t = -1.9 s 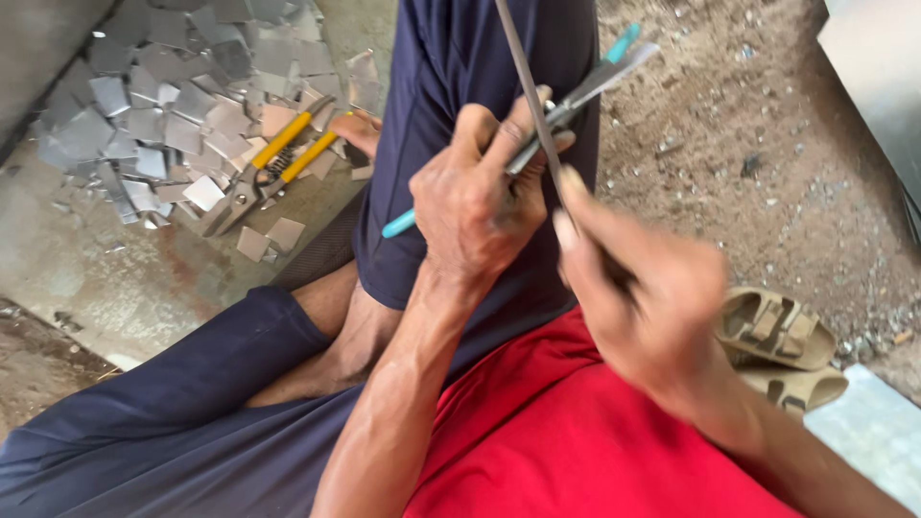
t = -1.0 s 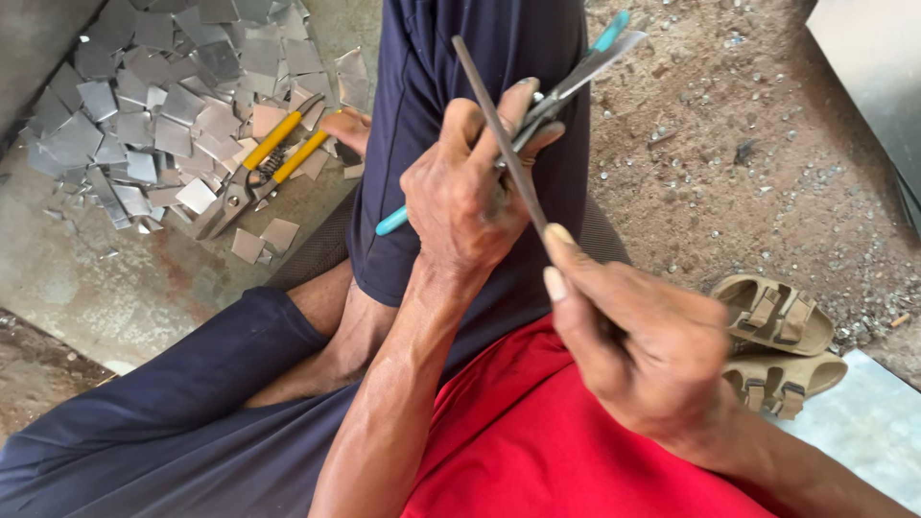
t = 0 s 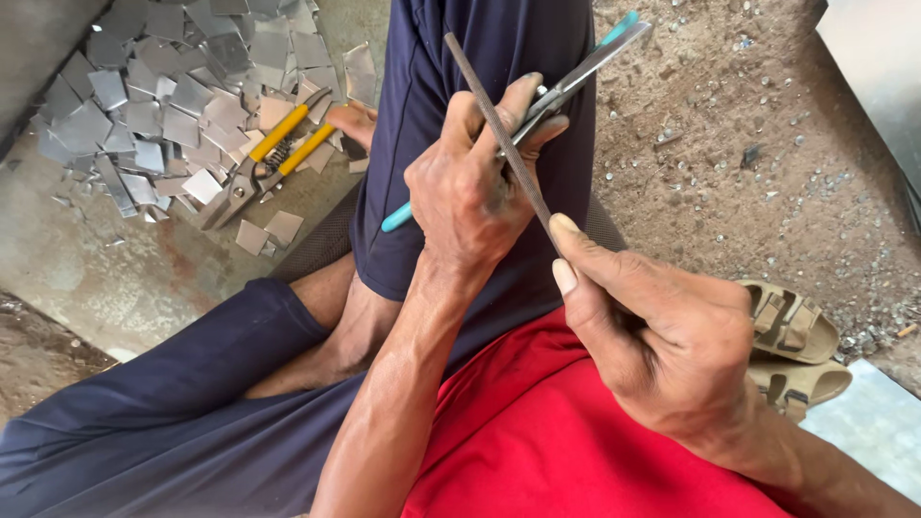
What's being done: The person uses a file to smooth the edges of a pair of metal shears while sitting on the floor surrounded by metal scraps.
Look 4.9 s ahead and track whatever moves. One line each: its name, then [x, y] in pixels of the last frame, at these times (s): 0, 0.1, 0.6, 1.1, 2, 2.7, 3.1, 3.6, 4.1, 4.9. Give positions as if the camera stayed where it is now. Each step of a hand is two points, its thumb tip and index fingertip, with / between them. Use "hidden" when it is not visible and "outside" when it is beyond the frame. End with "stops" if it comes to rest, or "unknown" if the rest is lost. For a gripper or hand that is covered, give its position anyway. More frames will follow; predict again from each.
teal-handled metal shears: [547, 102] [540, 105] [542, 100] [539, 98] [534, 99] [533, 101] [535, 99] [505, 112] [309, 244] [185, 362]
thin metal file: [515, 161] [507, 159] [510, 115] [535, 80] [510, 152] [510, 155] [528, 91] [673, 76] [527, 268] [297, 423]
left hand: [554, 123]/[529, 76] [553, 121]/[528, 73] [552, 119]/[529, 73] [542, 112]/[528, 77] [544, 114]/[517, 69] [541, 117]/[514, 74] [541, 112]/[515, 72] [514, 140]/[472, 99] [277, 262]/[305, 234] [111, 421]/[164, 382]
right hand: [566, 270]/[569, 217] [558, 260]/[556, 209] [550, 202]/[548, 153] [567, 163]/[564, 112] [572, 261]/[574, 210] [571, 264]/[566, 212] [567, 191]/[567, 140] [662, 133]/[648, 73] [562, 290]/[551, 261] [366, 410]/[386, 418]

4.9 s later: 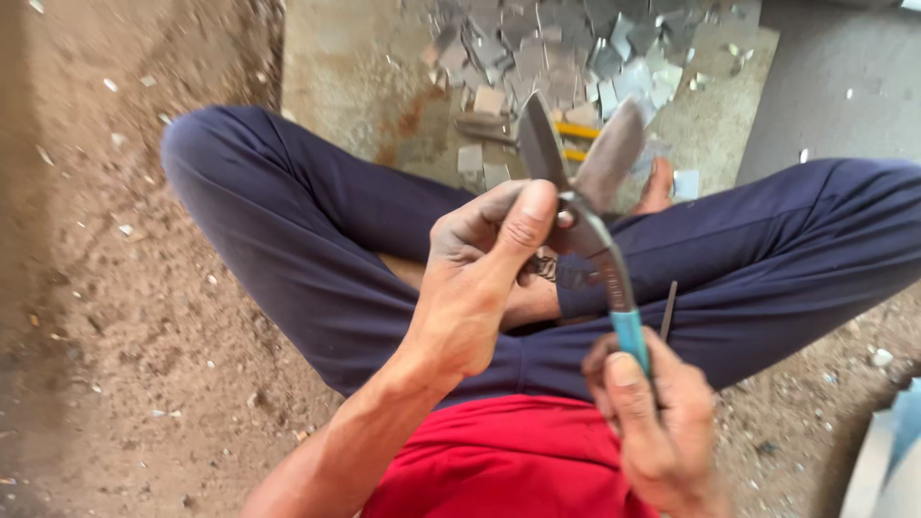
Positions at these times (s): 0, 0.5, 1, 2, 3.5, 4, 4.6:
teal-handled metal shears: [571, 206] [554, 207] [228, 223] [276, 86] [134, 3] outside [340, 189]
thin metal file: [665, 328] [625, 383] [489, 404] stops
left hand: [540, 196]/[567, 206] [524, 268]/[524, 208] [120, 329]/[161, 285] [63, 356]/[103, 312] outside outside [277, 214]/[333, 170]
right hand: [618, 356]/[595, 370] [668, 349]/[639, 354] [408, 347]/[422, 313] [618, 222]/[516, 183] [412, 159]/[384, 87] [442, 171]/[423, 122] [498, 320]/[483, 277]

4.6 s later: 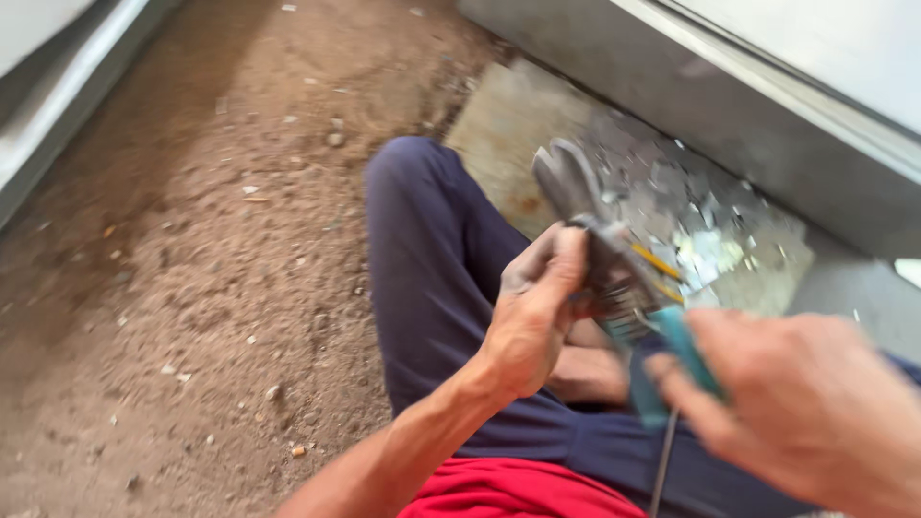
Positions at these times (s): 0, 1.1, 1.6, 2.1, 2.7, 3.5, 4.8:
teal-handled metal shears: [599, 242] [697, 479] [676, 394] [525, 258] [414, 201] [426, 208] [430, 208]
thin metal file: [663, 463] [693, 441] [675, 482] [727, 470] [457, 215] [450, 225] [463, 211]
left hand: [572, 235]/[613, 229] [694, 450]/[671, 496] [652, 365]/[653, 413] [517, 260]/[506, 284] [419, 208]/[376, 218] [422, 209]/[383, 219] [431, 210]/[389, 220]
right hand: [655, 381]/[644, 348] [716, 481]/[687, 464] [770, 481]/[694, 475] [703, 497]/[699, 474] [473, 248]/[467, 221] [463, 251]/[457, 235] [474, 228]/[468, 204]

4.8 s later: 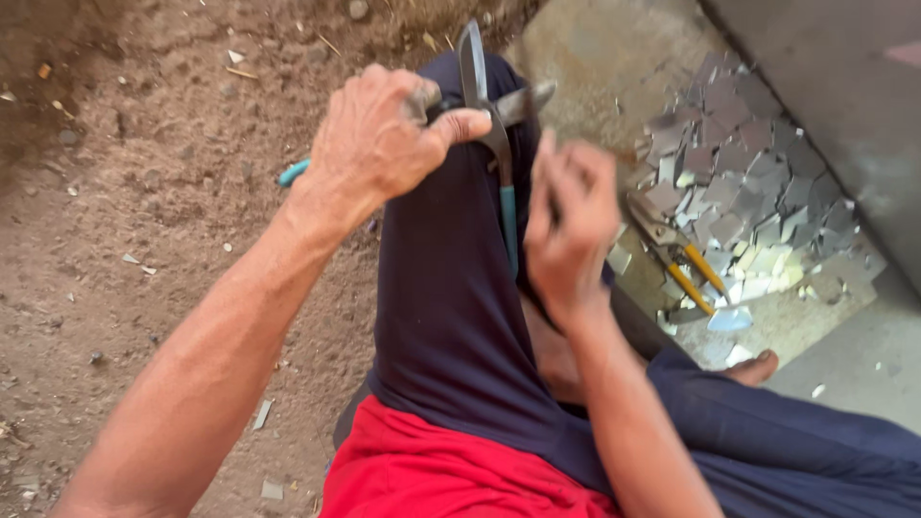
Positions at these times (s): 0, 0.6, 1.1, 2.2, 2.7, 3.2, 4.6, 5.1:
teal-handled metal shears: [486, 118] [487, 114] [487, 113] [482, 104] [481, 114] [554, 189] [488, 159] [489, 164]
thin metal file: [540, 144] [516, 163] [519, 179] [592, 95] [580, 117] [606, 270] [534, 183] [536, 187]
left hand: [488, 124]/[422, 119] [487, 118]/[418, 132] [490, 118]/[419, 129] [485, 111]/[417, 128] [482, 118]/[402, 150] [573, 234]/[532, 210] [487, 174]/[445, 172] [488, 180]/[442, 183]
right hand: [543, 167]/[546, 131] [527, 231]/[534, 198] [532, 242]/[540, 210] [594, 154]/[600, 114] [566, 163]/[594, 137] [535, 318]/[596, 267] [546, 254]/[555, 212] [549, 268]/[560, 222]

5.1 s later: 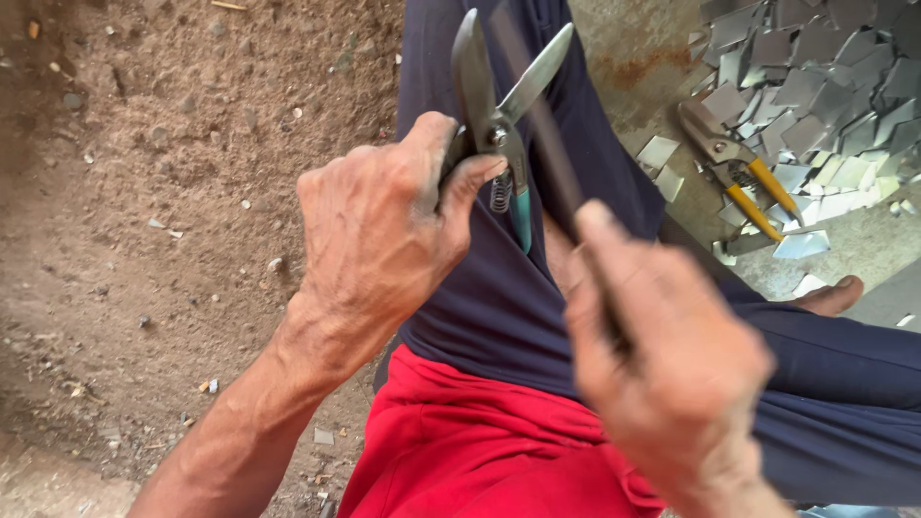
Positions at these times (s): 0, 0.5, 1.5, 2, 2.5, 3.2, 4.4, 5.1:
teal-handled metal shears: [498, 135] [501, 133] [483, 46] [477, 49] [468, 28] [472, 37] [467, 60] [521, 170]
thin metal file: [561, 176] [601, 102] [591, 21] [578, 15] [553, 99] [549, 69] outside [591, 227]
left hand: [498, 158]/[440, 164] [505, 157]/[446, 155] [484, 76]/[406, 66] [478, 81]/[400, 64] [469, 54]/[392, 66] [475, 62]/[407, 59] [462, 80]/[405, 87] [495, 195]/[497, 130]
right hand: [582, 270]/[595, 215] [603, 148]/[623, 95] [585, 57]/[590, 24] [573, 51]/[574, 17] [560, 142]/[574, 109] [557, 104]/[560, 66] [658, 44]/outside [614, 304]/[624, 257]

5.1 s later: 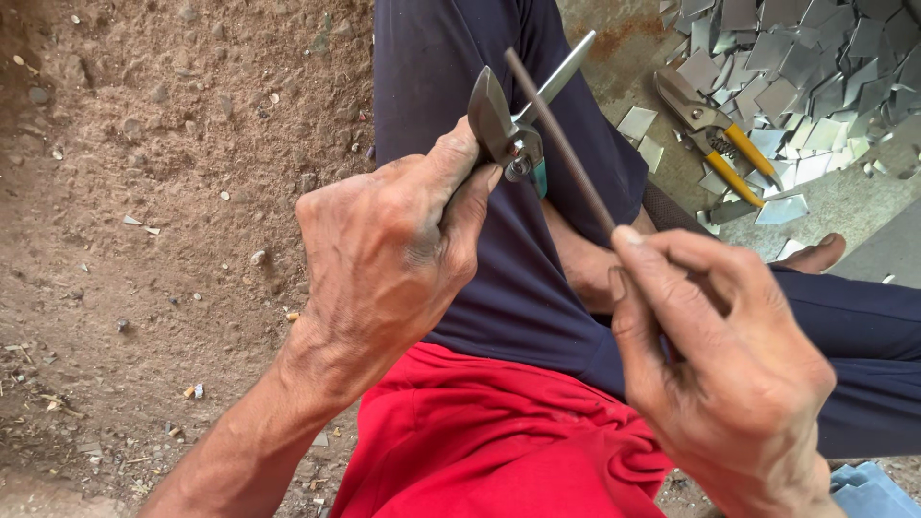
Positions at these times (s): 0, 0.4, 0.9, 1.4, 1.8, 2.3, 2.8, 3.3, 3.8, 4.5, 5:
teal-handled metal shears: [518, 144] [518, 147] [529, 152] [539, 162] [587, 129] [598, 154] outside outside outside stops
thin metal file: [593, 199] [652, 59] [588, 199] [676, 118] [651, 250] [660, 201] [568, 4] outside [519, 43] [521, 17] [534, 51]
left hand: [493, 171]/[492, 103] [491, 173]/[481, 119] [500, 176]/[496, 115] [522, 190]/[516, 133] [588, 134]/[577, 81] [583, 176]/[601, 158] outside outside outside outside outside
right hand: [620, 276]/[629, 226] [655, 114]/[665, 55] [622, 287]/[628, 230] [627, 91]/[626, 66] [615, 255]/[632, 182] [641, 261]/[652, 206] [573, 77]/[593, 27] [537, 74]/[551, 25] [527, 123]/[535, 87] [530, 94]/[532, 46] [539, 106]/[545, 76]

